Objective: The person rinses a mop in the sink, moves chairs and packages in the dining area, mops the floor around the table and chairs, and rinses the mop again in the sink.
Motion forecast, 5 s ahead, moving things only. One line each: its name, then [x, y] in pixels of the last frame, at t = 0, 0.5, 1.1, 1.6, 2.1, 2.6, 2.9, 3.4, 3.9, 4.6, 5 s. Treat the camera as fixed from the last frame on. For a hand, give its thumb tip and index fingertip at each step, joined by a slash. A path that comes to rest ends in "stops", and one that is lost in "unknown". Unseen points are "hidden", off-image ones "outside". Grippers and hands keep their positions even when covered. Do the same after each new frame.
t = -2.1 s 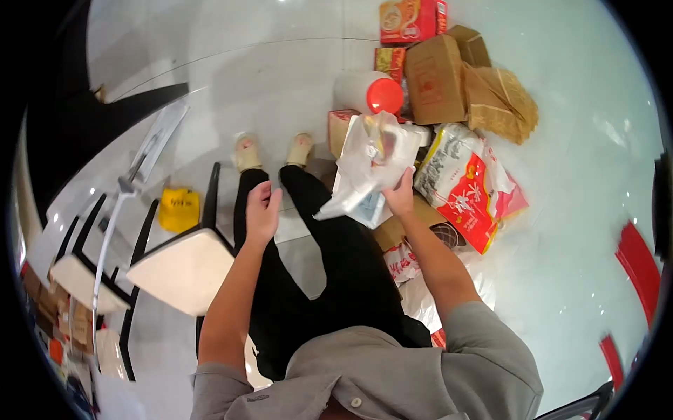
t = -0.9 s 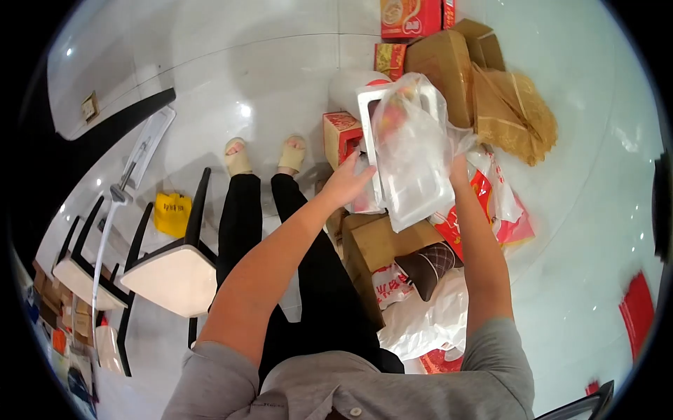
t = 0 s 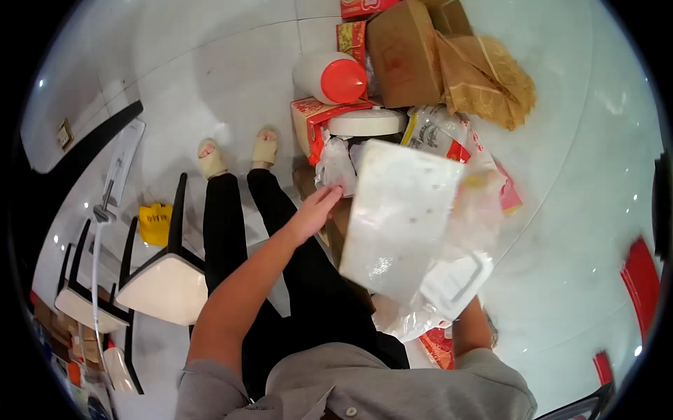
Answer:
white foam box with plastic bag and tray: [412, 226] [379, 194] [366, 180] [362, 165] stops
yellow tote bag: [156, 224] [156, 224] [156, 224] [156, 224] [156, 224] [156, 224] [136, 226] [134, 338] [160, 317] stops
left hand: [335, 189]/[341, 189] [371, 155]/[361, 143] [217, 211]/[216, 210] [144, 301]/[143, 300] [136, 310]/[144, 316] [134, 308]/[137, 310] [133, 309]/[137, 311] [134, 313]/[137, 316] [151, 331]/[153, 332] [151, 318]/[157, 318] [152, 317]/[157, 317]
right hand: [460, 237]/[460, 225] [373, 212]/[368, 204] [366, 203]/[362, 192] [281, 254]/[286, 241] [145, 247]/[150, 233] [143, 231]/[142, 206] [132, 236]/[134, 232] [107, 339]/[106, 341] [136, 326]/[132, 323] [107, 261]/[101, 263] [111, 250]/[104, 251]

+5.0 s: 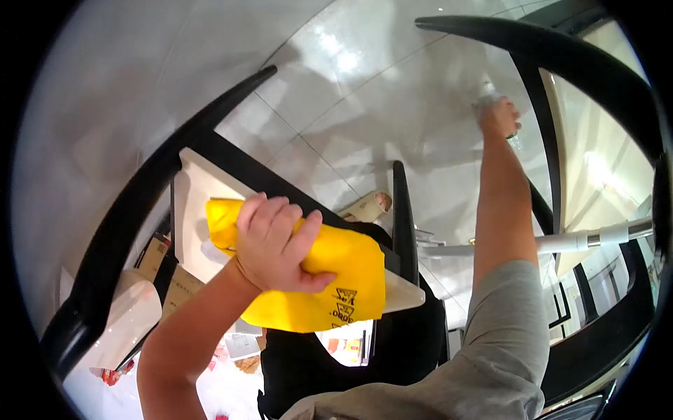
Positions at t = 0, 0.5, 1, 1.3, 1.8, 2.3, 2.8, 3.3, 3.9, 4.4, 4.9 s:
yellow tote bag: [310, 273] [313, 300] [324, 367] outside hidden hidden hidden outside [212, 377] [215, 316] [218, 337]
clear water bottle with green label: [498, 113] [481, 218] outside outside [541, 411] stops
left hand: [333, 267]/[319, 220] [333, 269]/[317, 236] [274, 393]/[274, 368] outside unknown
right hand: [483, 104]/[502, 101] [499, 258]/[522, 231] outside outside outside unknown

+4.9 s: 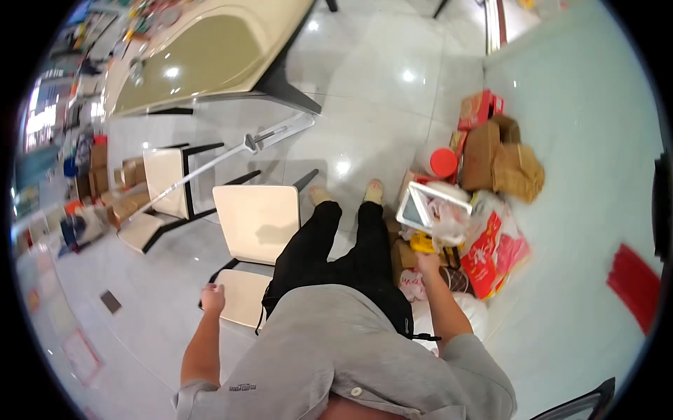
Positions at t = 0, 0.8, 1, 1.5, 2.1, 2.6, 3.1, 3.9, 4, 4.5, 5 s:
flat mop with metal handle: [195, 174] [195, 174] [195, 174] [195, 174] [195, 174] [195, 184] [202, 184] [182, 184] [182, 181] [181, 190] [181, 158]
left hand: [222, 288]/[213, 285] [193, 294]/[190, 296] unknown
right hand: [416, 249]/[418, 256] [291, 184]/[304, 175] unknown

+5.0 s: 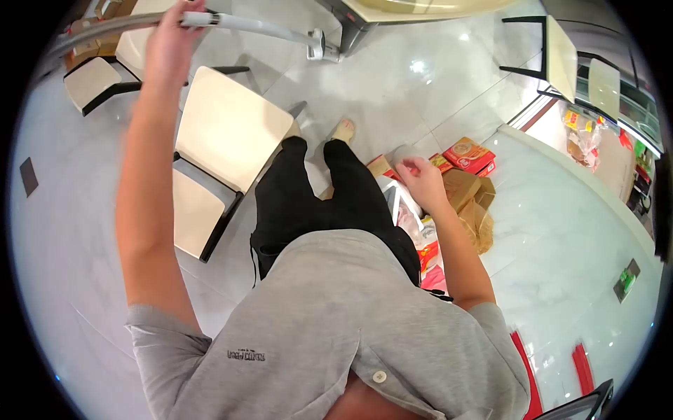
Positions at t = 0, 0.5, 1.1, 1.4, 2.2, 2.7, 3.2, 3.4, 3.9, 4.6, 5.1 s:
flat mop with metal handle: [205, 19] [448, 28] outside outside outside outside outside outside outside hidden outside
cream chair with black frame: [128, 55] [128, 55] [128, 55] [126, 35] [127, 21] [127, 6] outside outside hidden outside outside
left hand: [174, 7]/[190, 5] [391, 93]/[382, 65] [96, 118]/[101, 124] [80, 95]/[88, 97] [72, 70]/[81, 69] unknown
right hand: [402, 167]/[406, 162] outside unknown

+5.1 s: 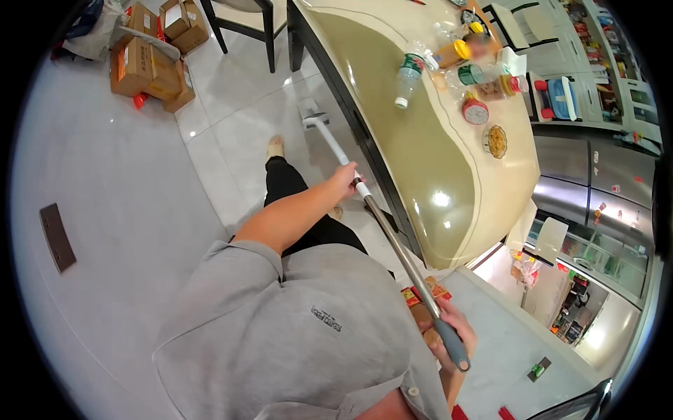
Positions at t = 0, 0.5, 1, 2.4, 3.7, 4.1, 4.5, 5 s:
flat mop with metal handle: [363, 189] [380, 229] [361, 170] [276, 192] [242, 147] [250, 173] [339, 229] [337, 230]
left hand: [357, 164]/[356, 168] [376, 207]/[376, 214] [361, 153]/[364, 164] [276, 185]/[283, 192] [244, 138]/[248, 145] [249, 159]/[256, 164] [326, 203]/[335, 203] [326, 204]/[333, 207]
right hand: [428, 351]/[443, 314] [434, 350]/[440, 333] [401, 290]/[412, 274] [399, 215]/[376, 197] [336, 194]/[320, 170] [348, 221]/[332, 200] [461, 286]/[440, 273] [441, 300]/[428, 285]

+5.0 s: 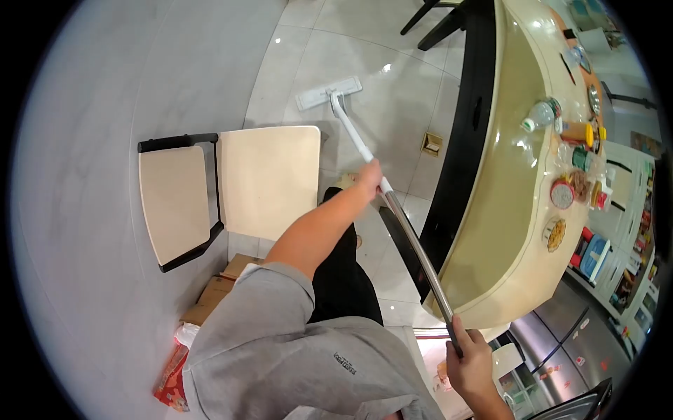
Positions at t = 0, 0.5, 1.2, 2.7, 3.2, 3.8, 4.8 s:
flat mop with metal handle: [384, 185] [350, 110] [401, 196] [395, 341] [414, 364] [407, 319] [393, 296]
cream chair with black frame: [263, 184] [263, 184] [263, 184] [265, 178] [299, 164] [377, 43] [368, 22]
left hand: [378, 159]/[381, 169] [344, 108]/[346, 117] [396, 175]/[392, 182] [158, 203]/[162, 198] [228, 129]/[231, 126] outside [357, 110]/[359, 93]
right hand: [455, 346]/[457, 319] [503, 226]/[478, 186] [437, 355]/[441, 327] outside outside outside outside

